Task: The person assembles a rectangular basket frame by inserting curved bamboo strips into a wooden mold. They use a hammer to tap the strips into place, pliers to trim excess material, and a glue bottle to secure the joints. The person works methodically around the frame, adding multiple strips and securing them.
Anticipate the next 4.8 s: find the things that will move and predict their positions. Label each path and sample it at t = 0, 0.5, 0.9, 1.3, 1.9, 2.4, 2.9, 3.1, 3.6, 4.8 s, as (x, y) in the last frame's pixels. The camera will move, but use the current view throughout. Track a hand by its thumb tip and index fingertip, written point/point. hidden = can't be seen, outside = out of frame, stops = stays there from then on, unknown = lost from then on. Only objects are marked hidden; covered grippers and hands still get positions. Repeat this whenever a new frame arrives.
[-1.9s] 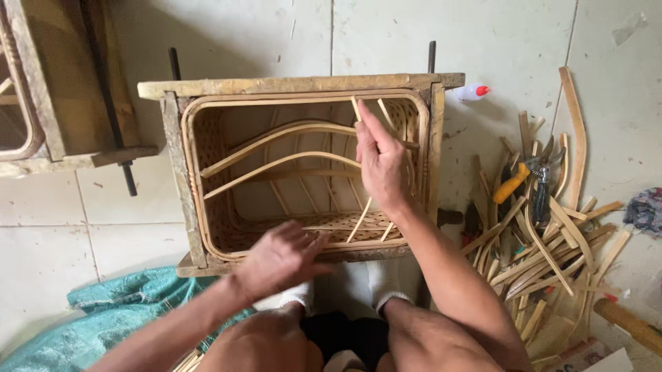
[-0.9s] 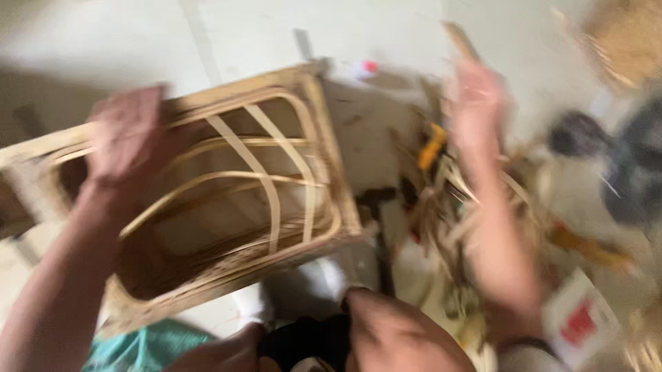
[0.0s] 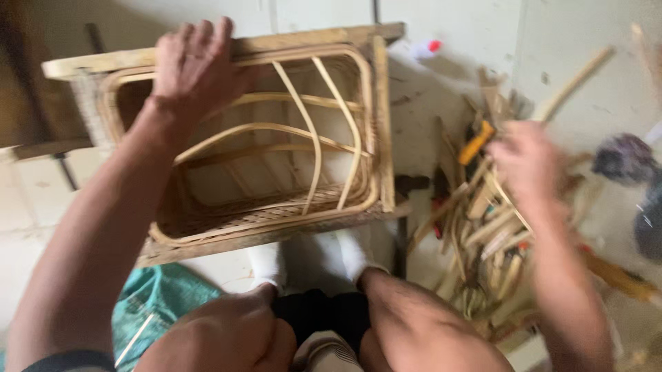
wooden mold with woven basket: (243, 145) (249, 145) (254, 141) (255, 138) (258, 136) (254, 141) (253, 135) (255, 137) (272, 133) (215, 132)
hammer: (403, 222) (420, 196) (440, 161) (295, 66) (312, 71) (372, 73) (359, 58) (329, 58) (191, 34) (79, 205)
left hand: (258, 74)/(219, 37) (279, 66)/(240, 38) (285, 61)/(246, 31) (282, 64)/(248, 32) (289, 62)/(253, 22) (287, 64)/(249, 26) (282, 66)/(253, 20) (283, 61)/(243, 18) (287, 62)/(254, 35) (140, 231)/(138, 212)
right hand: (502, 144)/(508, 141) (412, 213)/(423, 196) (449, 168)/(444, 161) (336, 91)/(327, 54) (352, 85)/(346, 59) (395, 82)/(388, 58) (392, 68)/(384, 41) (375, 72)/(363, 49) (286, 54)/(272, 16) (176, 202)/(141, 168)

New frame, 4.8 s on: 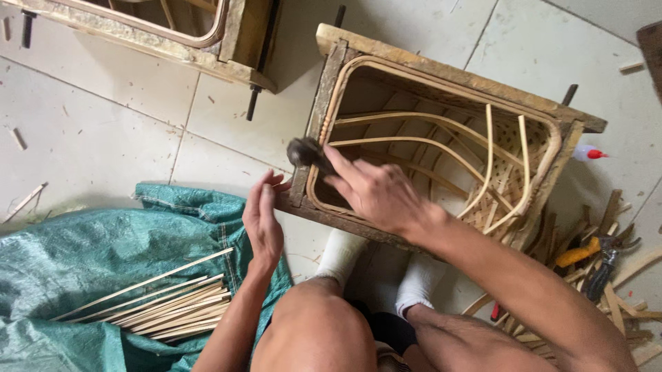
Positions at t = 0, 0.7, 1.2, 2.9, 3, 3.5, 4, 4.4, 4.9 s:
wooden mold with woven basket: (437, 150) (437, 150) (426, 176) hidden (402, 161) (420, 176) (423, 174) (425, 174) (430, 179)
hammer: (326, 165) (442, 296) (510, 340) (438, 287) (437, 286) (497, 322) (573, 235) (600, 173) (535, 292)
left hand: (273, 188)/(274, 170) (348, 243)/(361, 207) (352, 250)/(359, 225) unknown
right hand: (332, 185)/(327, 146) (461, 309)/(463, 284) outside (422, 288)/(437, 275) (420, 287)/(434, 275) (480, 330)/(480, 322) (547, 249)/(550, 229) (578, 190)/(582, 169) (509, 298)/(521, 289)

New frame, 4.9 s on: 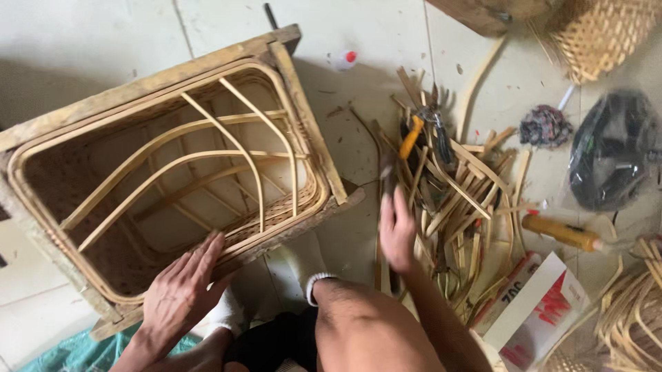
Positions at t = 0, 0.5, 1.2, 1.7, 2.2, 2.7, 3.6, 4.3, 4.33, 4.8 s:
wooden mold with woven basket: (171, 181) (184, 182) (169, 177) (176, 170) stops
hammer: (389, 184) (363, 250) stops
curved bamboo strip: hidden hidden (539, 127) (228, 148) (218, 162) (225, 164) (226, 168) (210, 157) stops
left hand: (231, 276)/(216, 235) (228, 279)/(214, 246) (234, 272)/(220, 233) (240, 267)/(231, 235) (244, 269)/(232, 238) (245, 268)/(234, 237) (151, 121)/(166, 88) (199, 303)/(177, 257) (200, 306)/(179, 261) (188, 297)/(178, 264)
right hand: (383, 201)/(389, 186) (398, 202)/(398, 199) (562, 171)/(551, 163) (206, 92)/(190, 65) (177, 105)/(168, 79) (181, 103)/(172, 79) (174, 124)/(167, 103) (411, 136)/(415, 134) (411, 149)/(420, 149) (397, 168)/(398, 165)

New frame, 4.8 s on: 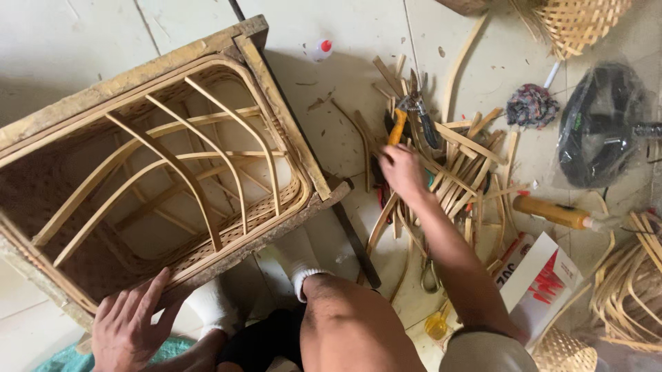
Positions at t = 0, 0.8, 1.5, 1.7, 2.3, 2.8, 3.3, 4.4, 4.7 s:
curved bamboo strip: hidden (277, 190) (168, 175) (158, 176) (163, 171) (175, 190) (142, 178) stops
left hand: (177, 298)/(162, 266) (205, 282)/(188, 249) (206, 278)/(183, 245) (93, 183)/(54, 155) (77, 139)/(41, 103) (58, 154)/(89, 114) (115, 272)/(78, 239) (179, 294)/(158, 267) (183, 296)/(153, 269)
right hand: (382, 156)/(383, 153) (279, 84)/(266, 74) (122, 145)/(109, 120) (105, 132)/(87, 104) (116, 136)/(98, 111) (109, 150)/(93, 127) (397, 129)/(394, 122) (403, 172)/(411, 165) (427, 174)/(444, 178)

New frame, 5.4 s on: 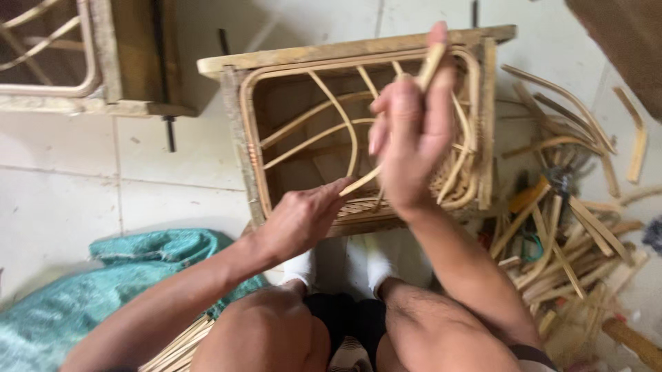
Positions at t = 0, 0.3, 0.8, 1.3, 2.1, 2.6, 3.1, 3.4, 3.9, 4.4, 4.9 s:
wooden mold with woven basket: (360, 136) (360, 136) (360, 136) (360, 136) (360, 136) (360, 136) (366, 127) (368, 118) (337, 120) (302, 93) (300, 92)
curved bamboo strip: (398, 134) (325, 150) (319, 147) (319, 148) (320, 162) (315, 77) stops
left hand: (344, 204)/(352, 172) (294, 252)/(294, 209) (301, 237)/(294, 217) (293, 201)/(287, 170) (267, 81)/(295, 72) (249, 152)/(222, 110) (271, 189)/(258, 185) (249, 146)/(249, 135) (221, 148)/(219, 146) (221, 99)/(220, 91) (225, 87)/(228, 77)
right hand: (397, 90)/(422, 44) (318, 86)/(324, 50) (307, 89)/(309, 58) (304, 96)/(305, 66) (293, 102)/(293, 80) (423, 146)/(445, 105) (471, 177)/(478, 166) (455, 198)/(462, 178) (446, 204)/(459, 183) (421, 239)/(425, 215) (439, 246)/(445, 240)

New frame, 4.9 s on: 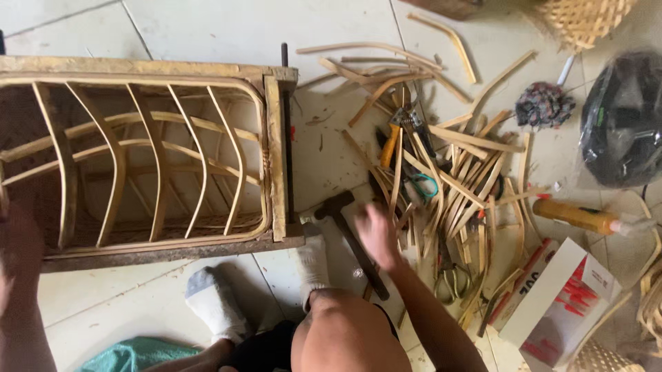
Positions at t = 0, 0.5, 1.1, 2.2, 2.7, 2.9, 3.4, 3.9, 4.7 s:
wooden mold with woven basket: (126, 163) (129, 165) (133, 164) (158, 143) (144, 144) (130, 153) (122, 154) (115, 153) (90, 152)
red-handled pliers: (380, 205) (380, 205) (380, 205) (416, 188) (57, 112) (3, 94) (22, 94) (6, 89) (20, 82)
left hand: (40, 201)/(38, 190) (25, 198)/(12, 189) (33, 194)/(9, 194) (43, 169)/(9, 157) (36, 77)/outside (39, 88)/outside (37, 76)/outside (36, 79)/outside (16, 162)/(14, 142)
right hand: (360, 217)/(364, 209) (285, 107)/(292, 101) (338, 115)/(342, 111) (416, 199)/(413, 205) (95, 134)/(112, 129) (40, 112)/(71, 113) (66, 114)/(82, 119) (56, 107)/(78, 122) (67, 101)/(104, 107)

